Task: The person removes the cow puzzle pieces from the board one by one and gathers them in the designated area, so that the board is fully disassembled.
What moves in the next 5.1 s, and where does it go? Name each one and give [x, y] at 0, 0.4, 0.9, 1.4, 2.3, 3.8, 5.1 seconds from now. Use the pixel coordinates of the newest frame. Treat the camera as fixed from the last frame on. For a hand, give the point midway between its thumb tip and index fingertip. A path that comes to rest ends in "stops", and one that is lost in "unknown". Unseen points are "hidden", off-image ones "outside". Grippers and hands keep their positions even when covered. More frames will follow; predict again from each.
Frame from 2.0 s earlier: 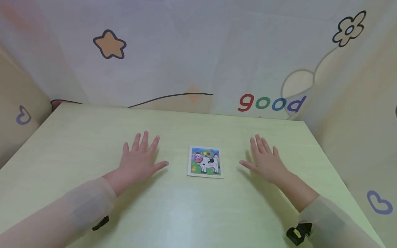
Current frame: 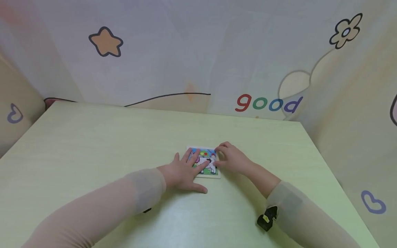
blue sky corner puzzle piece with red roof: [212, 153] [212, 153] [212, 153] [212, 152] [217, 152] [235, 154] [263, 155]
right hand: [215, 155] [216, 152] [216, 149] [215, 148] [220, 147] [237, 148] [263, 150]

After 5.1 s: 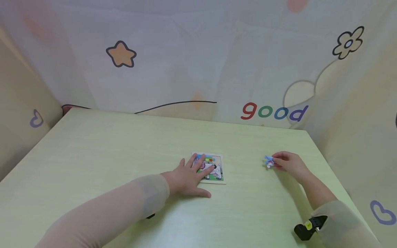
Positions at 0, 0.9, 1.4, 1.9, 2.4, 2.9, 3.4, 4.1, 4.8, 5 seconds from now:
blue sky corner puzzle piece with red roof: [269, 161] [275, 167] [278, 167] stops
right hand: [268, 156] [275, 162] [277, 161] [278, 160] [261, 154] [237, 155] [222, 157] [215, 157] [214, 154] [214, 153]

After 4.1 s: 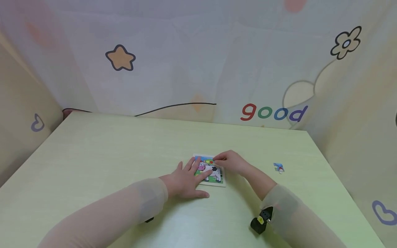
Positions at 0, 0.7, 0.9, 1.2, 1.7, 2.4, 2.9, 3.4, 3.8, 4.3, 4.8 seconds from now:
blue, yellow and red edge puzzle piece: [208, 161] [209, 161] [209, 161] [209, 160] [211, 157] [225, 159] [233, 159] [243, 157] [251, 160] [258, 164] [259, 165]
right hand: [215, 159] [214, 156] [214, 155] [214, 154] [215, 154] [229, 154] [237, 154] [246, 152] [253, 155] [258, 160] [260, 161]

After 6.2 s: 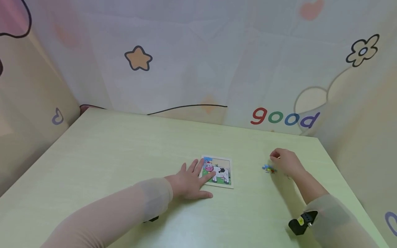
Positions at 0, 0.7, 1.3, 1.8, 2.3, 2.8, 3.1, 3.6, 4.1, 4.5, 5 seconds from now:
blue corner puzzle piece with cow horns: [208, 161] [208, 161] [208, 161] [208, 160] [208, 160] [209, 159] [217, 159] [232, 161] [240, 162] [246, 162] [251, 166]

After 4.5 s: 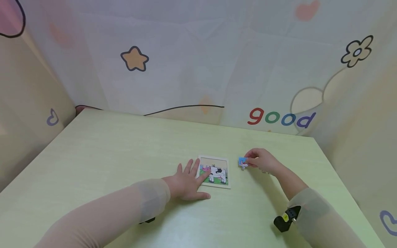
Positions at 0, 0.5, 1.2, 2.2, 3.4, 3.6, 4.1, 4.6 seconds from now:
puzzle piece with black-spotted cow rump: [221, 171] [221, 171] [221, 171] [221, 171] [222, 172] [222, 171] [228, 169] [245, 171]
right hand: [244, 157] [248, 161] [248, 162] [224, 168] [226, 165] [226, 165] [232, 163] [247, 164]

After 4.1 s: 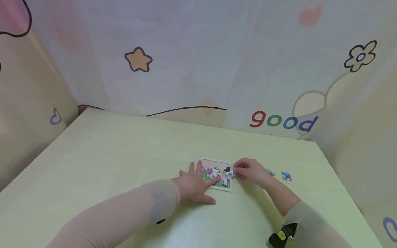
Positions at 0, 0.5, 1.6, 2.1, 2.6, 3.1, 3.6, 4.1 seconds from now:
puzzle piece with black-spotted cow rump: [230, 172] [247, 173] [273, 182] [282, 184] [291, 189] stops
right hand: [233, 165] [248, 167] [273, 175] [282, 178] [290, 181] [282, 175] [237, 166] [218, 168]

